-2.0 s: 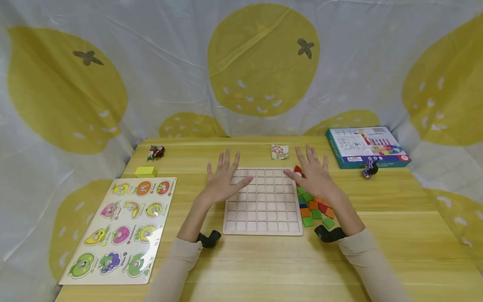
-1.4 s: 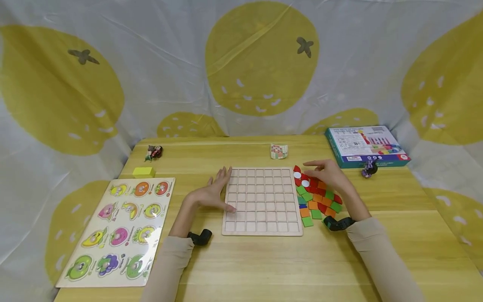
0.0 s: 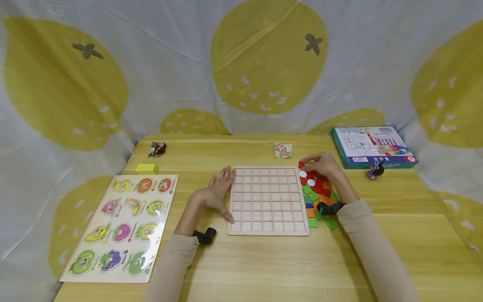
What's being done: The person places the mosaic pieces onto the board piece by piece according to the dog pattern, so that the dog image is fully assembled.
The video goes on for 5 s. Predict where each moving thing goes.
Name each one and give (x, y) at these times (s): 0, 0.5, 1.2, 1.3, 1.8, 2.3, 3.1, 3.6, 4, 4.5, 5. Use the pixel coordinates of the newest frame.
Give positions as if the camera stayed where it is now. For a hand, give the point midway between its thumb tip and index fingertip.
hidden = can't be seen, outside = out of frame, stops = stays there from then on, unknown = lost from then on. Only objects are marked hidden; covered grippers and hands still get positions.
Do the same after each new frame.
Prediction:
red quarter-circle tile: (302, 165) (303, 165) (265, 170) stops
orange square tile: hidden hidden (328, 186) (328, 186) (328, 186) (328, 186) (328, 178) (269, 170) (257, 172) stops
right hand: (298, 166) (297, 165) (259, 172) (258, 172) (261, 171) (322, 179) (326, 180) (267, 171) (252, 173) (251, 172) (264, 165)

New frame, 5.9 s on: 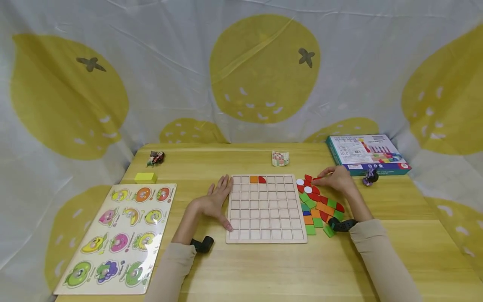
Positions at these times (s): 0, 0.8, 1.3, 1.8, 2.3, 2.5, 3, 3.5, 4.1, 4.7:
red quarter-circle tile: (316, 180) (313, 180) (304, 174) (247, 179) stops
red quarter-circle tile: (309, 178) (309, 178) (309, 178) (309, 178) (309, 178) (309, 178) (309, 178) (306, 176) (304, 175) (297, 174)
right hand: (311, 181) (311, 182) (302, 175) (244, 180) (240, 179) (244, 176) (304, 179) (304, 177) (301, 177) (293, 175)

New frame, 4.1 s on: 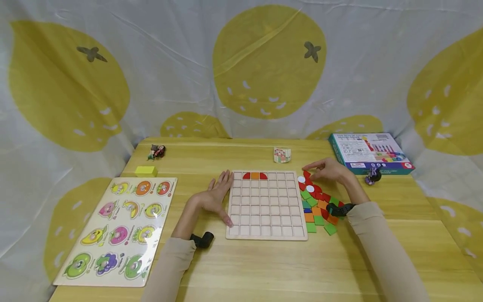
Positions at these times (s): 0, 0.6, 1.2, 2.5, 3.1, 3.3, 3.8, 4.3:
red quarter-circle tile: (306, 173) (299, 171) (239, 183) stops
green square tile: (306, 195) (306, 195) (306, 195) (306, 195) (306, 193) (309, 188) (298, 186) (238, 190)
right hand: (303, 174) (295, 172) (235, 183) (292, 181) (301, 193) (303, 189) (292, 188) (234, 192)

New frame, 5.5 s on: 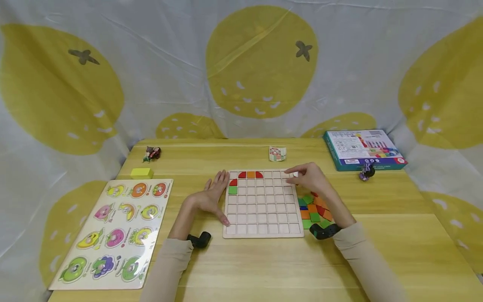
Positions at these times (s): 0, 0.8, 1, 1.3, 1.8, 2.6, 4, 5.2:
red quarter-circle tile: hidden (303, 177) (303, 178) (305, 177) (291, 179) (234, 198) stops
right hand: (281, 177) (303, 180) (299, 178) (299, 180) (283, 181) (227, 200) (292, 175) (296, 177)

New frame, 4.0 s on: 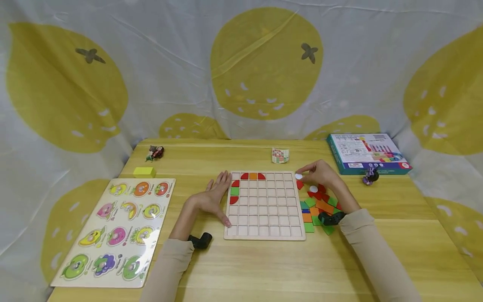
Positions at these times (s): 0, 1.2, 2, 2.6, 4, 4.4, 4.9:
round white eye tile: (299, 176) (305, 177) (245, 184) stops
right hand: (295, 177) (299, 179) (239, 184) (239, 183) (304, 193) (299, 192) (301, 195)

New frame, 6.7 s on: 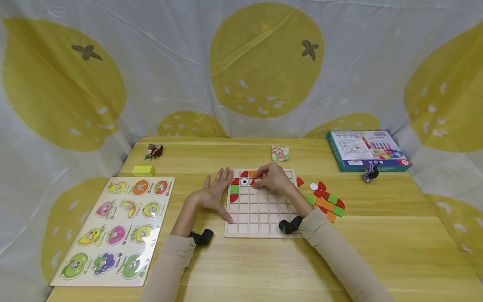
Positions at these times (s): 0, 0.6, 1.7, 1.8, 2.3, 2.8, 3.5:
round white eye tile: (314, 186) (314, 186) (308, 183) (308, 183) (304, 182) (261, 182) (262, 182)
right hand: (249, 183) (309, 186) (302, 183) (301, 184) (296, 184) (255, 182) (257, 182)

